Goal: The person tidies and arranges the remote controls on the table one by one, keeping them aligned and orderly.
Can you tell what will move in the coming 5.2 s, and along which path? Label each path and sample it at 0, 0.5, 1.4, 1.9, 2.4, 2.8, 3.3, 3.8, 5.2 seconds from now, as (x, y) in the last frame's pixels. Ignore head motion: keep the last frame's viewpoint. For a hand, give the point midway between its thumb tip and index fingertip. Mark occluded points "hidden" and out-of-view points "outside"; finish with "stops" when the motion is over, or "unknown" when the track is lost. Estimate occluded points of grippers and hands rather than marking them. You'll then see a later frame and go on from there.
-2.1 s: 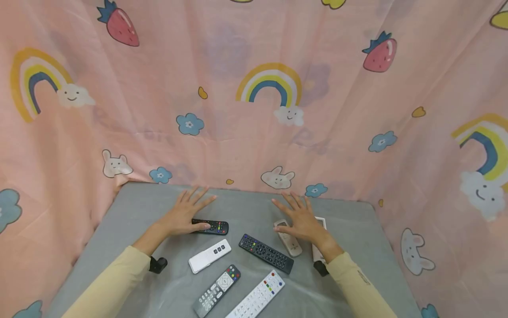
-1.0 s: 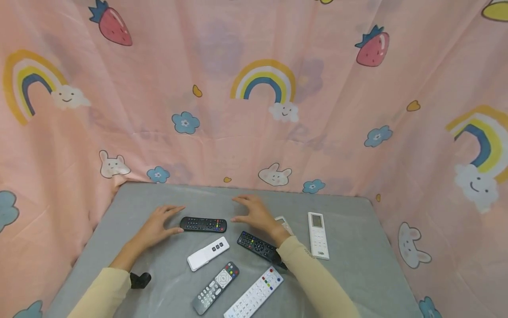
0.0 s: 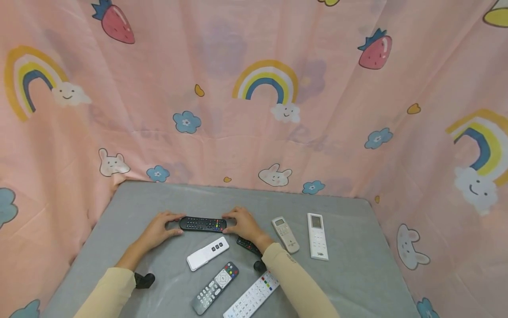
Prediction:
short black remote control: (203, 224) (203, 224) (207, 212) (211, 209) stops
left hand: (193, 223) (193, 222) (197, 214) (201, 216) (207, 220) (210, 222) stops
right hand: (230, 223) (229, 224) (235, 209) (238, 201) (237, 195) (234, 191) (227, 188) (225, 191) (224, 193)

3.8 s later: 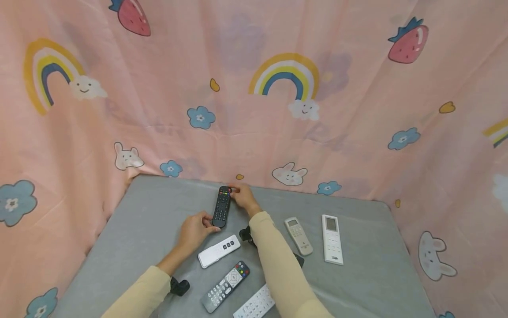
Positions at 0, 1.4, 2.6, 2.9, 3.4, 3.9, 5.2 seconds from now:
slim white remote with three black buttons: (219, 251) (219, 251) (219, 251) (219, 251) (219, 251) (219, 251) (225, 238)
left hand: (224, 223) (224, 223) (213, 247) (212, 254) (211, 257) (212, 258) (218, 249)
right hand: (237, 189) (236, 191) (241, 223) (242, 234) (242, 239) (242, 240) (247, 225)

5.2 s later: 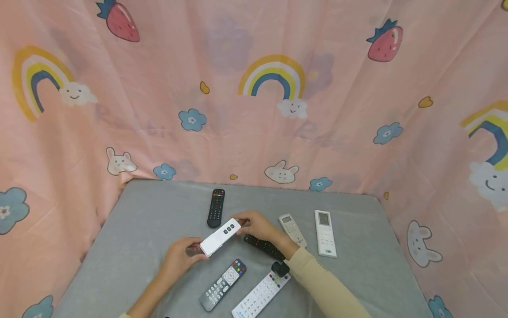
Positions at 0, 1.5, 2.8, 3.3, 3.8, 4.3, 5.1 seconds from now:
slim white remote with three black buttons: (220, 238) (231, 218) (233, 208) stops
left hand: (213, 248) (231, 227) (235, 218) stops
right hand: (241, 224) (248, 201) (246, 191) (246, 193) (245, 195) stops

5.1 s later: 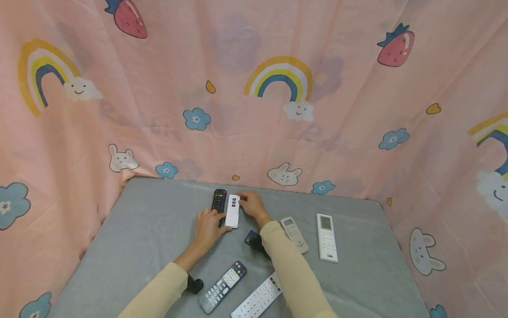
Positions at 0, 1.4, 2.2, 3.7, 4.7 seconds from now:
long black remote control: (258, 243) (258, 243) (274, 253) (276, 248) (269, 231)
left hand: (236, 221) (259, 234) (259, 236) (262, 229) (261, 201)
right hand: (245, 197) (287, 231) (303, 262) (306, 258) (283, 242)

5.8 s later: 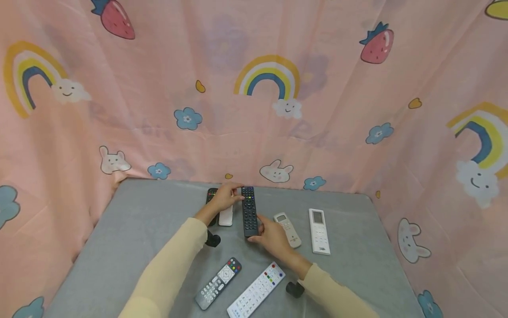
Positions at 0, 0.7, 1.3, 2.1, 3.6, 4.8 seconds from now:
left hand: (252, 191) (249, 191) (249, 192) (247, 194) (255, 193) (284, 214)
right hand: (261, 225) (255, 223) (254, 224) (255, 225) (270, 221) (306, 238)

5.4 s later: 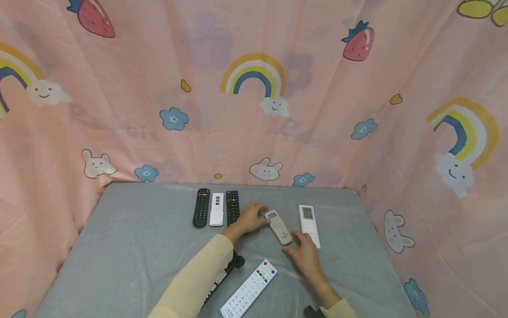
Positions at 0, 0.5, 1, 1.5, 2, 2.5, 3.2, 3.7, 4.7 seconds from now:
small beige remote with screen: (279, 227) (279, 227) (278, 225) (271, 216) (257, 213) (252, 209) (254, 208) (253, 211) (250, 210)
left hand: (276, 213) (277, 216) (278, 212) (271, 203) (260, 198) (254, 195) (255, 195) (255, 198) (253, 200)
right hand: (294, 238) (292, 240) (292, 237) (284, 227) (271, 221) (265, 218) (265, 217) (263, 220) (261, 219)

